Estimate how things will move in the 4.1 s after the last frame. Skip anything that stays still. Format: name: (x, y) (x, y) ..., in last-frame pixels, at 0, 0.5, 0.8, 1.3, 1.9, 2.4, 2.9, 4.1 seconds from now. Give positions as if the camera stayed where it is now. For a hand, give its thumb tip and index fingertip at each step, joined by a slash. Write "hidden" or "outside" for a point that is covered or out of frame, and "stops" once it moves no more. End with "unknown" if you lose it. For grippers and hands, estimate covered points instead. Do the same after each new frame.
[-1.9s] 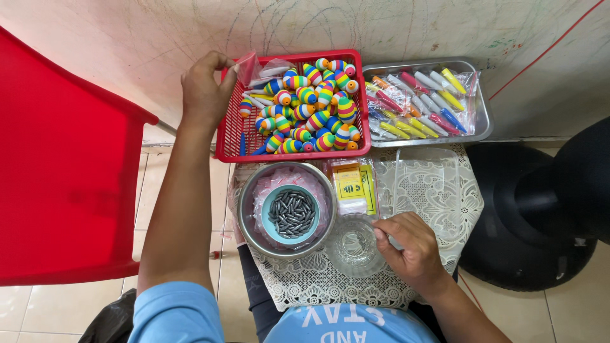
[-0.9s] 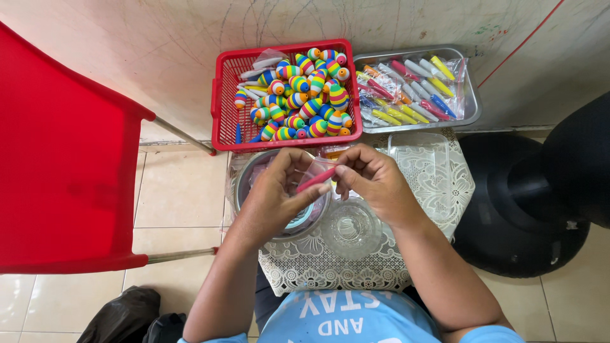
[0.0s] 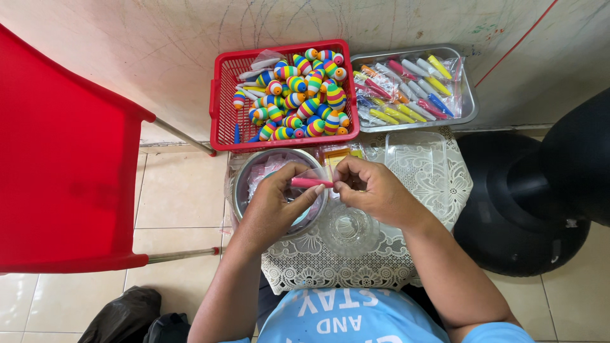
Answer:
pink float in a clear plastic bag: (312, 182) (307, 180) (303, 174) (307, 174) (309, 177) (313, 188) (316, 191) (294, 138)
left hand: (320, 189)/(318, 177) (328, 184)/(321, 174) (327, 178)/(322, 172) (329, 182)/(324, 174) (328, 186)/(317, 164) (334, 178)/(333, 177) (330, 173)/(327, 176) (288, 145)/(290, 140)
right hand: (336, 187)/(335, 185) (331, 188)/(329, 185) (336, 186)/(330, 182) (331, 188)/(330, 184) (334, 184)/(332, 182) (336, 183)/(333, 181) (335, 187)/(333, 187) (365, 173)/(356, 170)

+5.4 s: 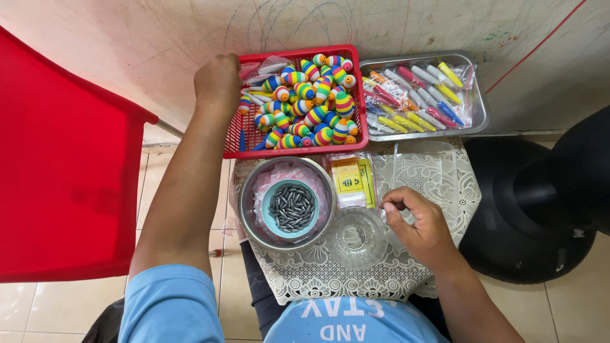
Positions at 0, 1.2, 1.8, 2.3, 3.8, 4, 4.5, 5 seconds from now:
left hand: (247, 83)/(234, 72) (220, 185)/(221, 184) (248, 203)/(248, 199) (251, 216)/(253, 211) (254, 205)/(252, 203) (259, 196)/(259, 194) (260, 190)/(262, 186) (252, 118)/(254, 117)
right hand: (387, 207)/(383, 208) (389, 206)/(381, 209) (359, 227)/(353, 230) (358, 231)/(353, 236) (371, 227)/(365, 229) (375, 223)/(368, 225) (357, 220)/(352, 224) (361, 218)/(357, 222)

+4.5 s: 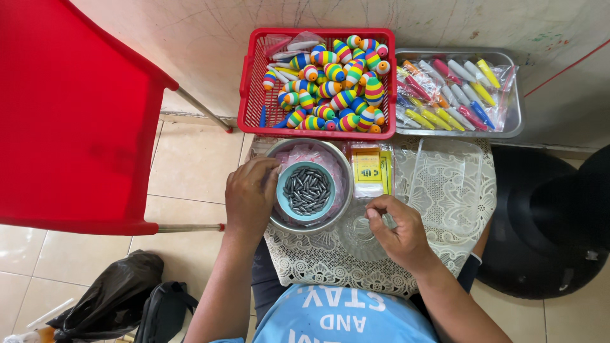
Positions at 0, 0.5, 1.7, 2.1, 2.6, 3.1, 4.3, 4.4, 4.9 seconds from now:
slim blue float: (282, 123) hidden hidden (302, 177) (313, 197) stops
left hand: (278, 169)/(279, 165) (275, 95)/(277, 95) (251, 113)/(257, 110) (304, 191)/(298, 174) (262, 157)/(258, 147) (249, 150)/(250, 145) (339, 199)/(337, 178) (340, 196)/(340, 175) (337, 178)/(337, 176)
right hand: (372, 211)/(366, 214) (377, 210)/(371, 213) (388, 208)/(381, 210) (383, 209)/(375, 212) (395, 215)/(388, 217) (401, 213)/(393, 215) (357, 187)/(359, 178) (370, 190)/(371, 180) (383, 197)/(380, 192)

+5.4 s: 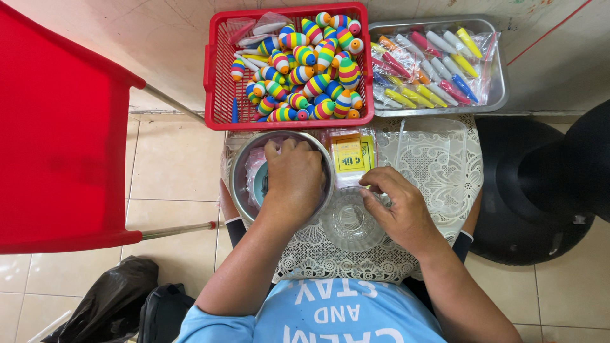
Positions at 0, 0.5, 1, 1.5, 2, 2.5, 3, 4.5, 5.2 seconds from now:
small clear plastic bag: hidden hidden hidden hidden hidden (305, 172) (327, 210) (331, 203) (330, 203)
left hand: (320, 170)/(317, 166) (322, 179)/(320, 175) (320, 173)/(317, 174) (320, 172)/(317, 169) (317, 166)/(311, 165) (297, 171)/(303, 173) (306, 202)/(312, 206) (338, 225)/(341, 173) (341, 195)/(334, 178)
right hand: (364, 189)/(361, 184) (364, 189)/(362, 185) (363, 188)/(361, 184) (361, 190)/(357, 186) (362, 190)/(360, 185) (364, 188)/(356, 173) (342, 187)/(337, 186) (324, 209)/(358, 217) (336, 219)/(352, 194)

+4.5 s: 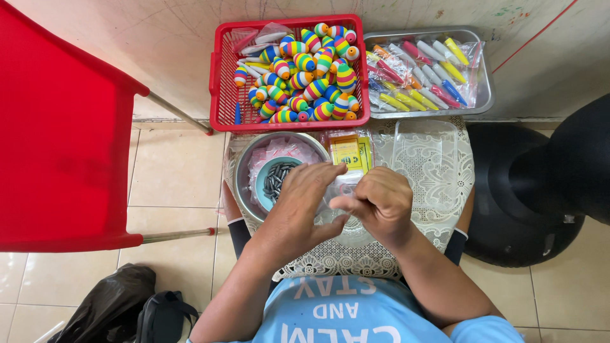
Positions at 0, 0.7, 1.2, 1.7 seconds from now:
left hand: (342, 218)/(344, 166) (343, 190)/(337, 173) (346, 191)/(333, 169) (353, 214)/(335, 167)
right hand: (329, 199)/(361, 208) (340, 211)/(355, 187) (339, 214)/(347, 184) (354, 196)/(352, 188)

